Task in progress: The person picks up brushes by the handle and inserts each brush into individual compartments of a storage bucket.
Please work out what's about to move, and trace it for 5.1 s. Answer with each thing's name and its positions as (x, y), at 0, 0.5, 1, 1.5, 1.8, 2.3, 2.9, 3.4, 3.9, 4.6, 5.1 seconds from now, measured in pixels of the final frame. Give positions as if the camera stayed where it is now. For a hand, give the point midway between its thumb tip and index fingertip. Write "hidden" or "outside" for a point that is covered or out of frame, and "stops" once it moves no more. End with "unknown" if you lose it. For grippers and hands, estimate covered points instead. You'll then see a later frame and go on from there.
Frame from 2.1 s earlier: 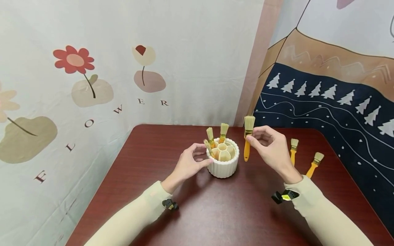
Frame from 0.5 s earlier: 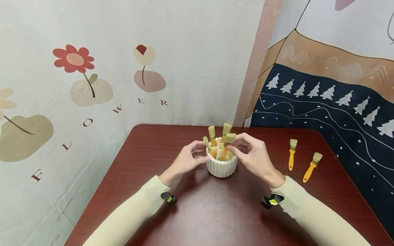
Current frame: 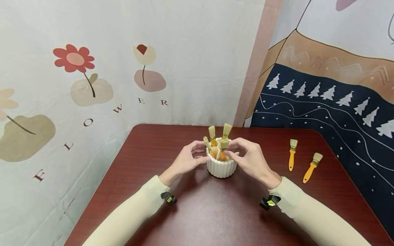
yellow-handled brush: (223, 150) (223, 154) (219, 157) (216, 158) (216, 158) (207, 154) stops
left hand: (204, 152) (204, 152) (204, 152) (204, 152) (204, 152) (203, 152) (204, 159) (206, 159) (206, 158) (204, 155) (203, 153)
right hand: (220, 152) (220, 156) (218, 160) (216, 160) (219, 159) (231, 151) (247, 142) (259, 140) (271, 140) (281, 143) (287, 146)

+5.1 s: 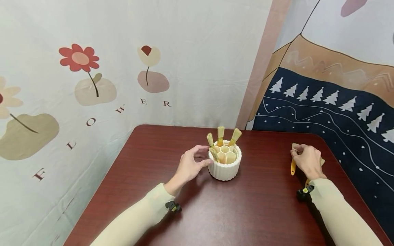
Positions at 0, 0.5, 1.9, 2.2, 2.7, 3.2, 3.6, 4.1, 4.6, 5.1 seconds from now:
yellow-handled brush: (294, 160) (294, 159) (294, 159) (294, 159) (295, 158) (295, 158) (293, 157) (287, 152) (282, 150) (278, 148)
right hand: (289, 149) (290, 150) (291, 152) (290, 151) (290, 151) (287, 152) (284, 149) (278, 145) (273, 141) (270, 140)

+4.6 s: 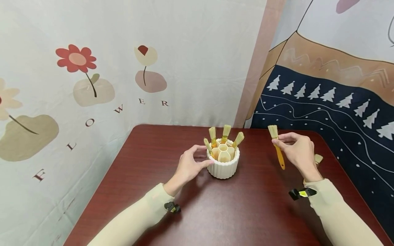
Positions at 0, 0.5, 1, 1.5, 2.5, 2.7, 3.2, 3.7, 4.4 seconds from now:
yellow-handled brush: (278, 147) (273, 145) (268, 143) (262, 144) (244, 143) (240, 142) (231, 143) (227, 147) (224, 151)
right hand: (271, 139) (267, 137) (263, 137) (257, 138) (240, 140) (236, 140) (228, 142) (224, 146) (221, 152)

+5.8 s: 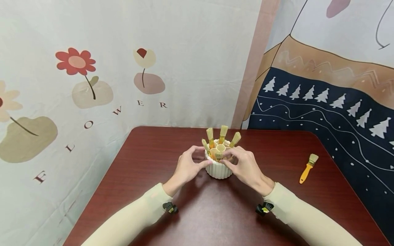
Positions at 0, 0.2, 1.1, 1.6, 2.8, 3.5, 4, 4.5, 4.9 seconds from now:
yellow-handled brush: (219, 156) (218, 157) (205, 150) stops
right hand: (216, 160) (216, 161) (228, 157) (248, 150) (280, 145) (295, 150) (303, 156) (307, 161) (306, 161)

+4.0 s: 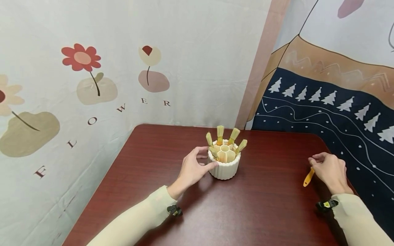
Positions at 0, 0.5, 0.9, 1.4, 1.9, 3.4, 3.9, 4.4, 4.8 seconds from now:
yellow-handled brush: (312, 172) (313, 171) (314, 173) (314, 172) (313, 171) (302, 164) (295, 160) (288, 155) (283, 153)
right hand: (308, 159) (312, 163) (310, 164) (308, 163) (308, 164) (295, 157) (288, 153) (280, 149) (274, 147)

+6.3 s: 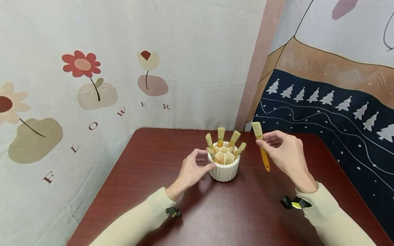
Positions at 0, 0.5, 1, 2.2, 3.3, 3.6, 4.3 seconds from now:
yellow-handled brush: (262, 147) (254, 145) (245, 143) (231, 148) (227, 154) (227, 155) (227, 159)
right hand: (255, 140) (248, 140) (240, 139) (227, 146) (223, 154) (223, 157) (223, 161)

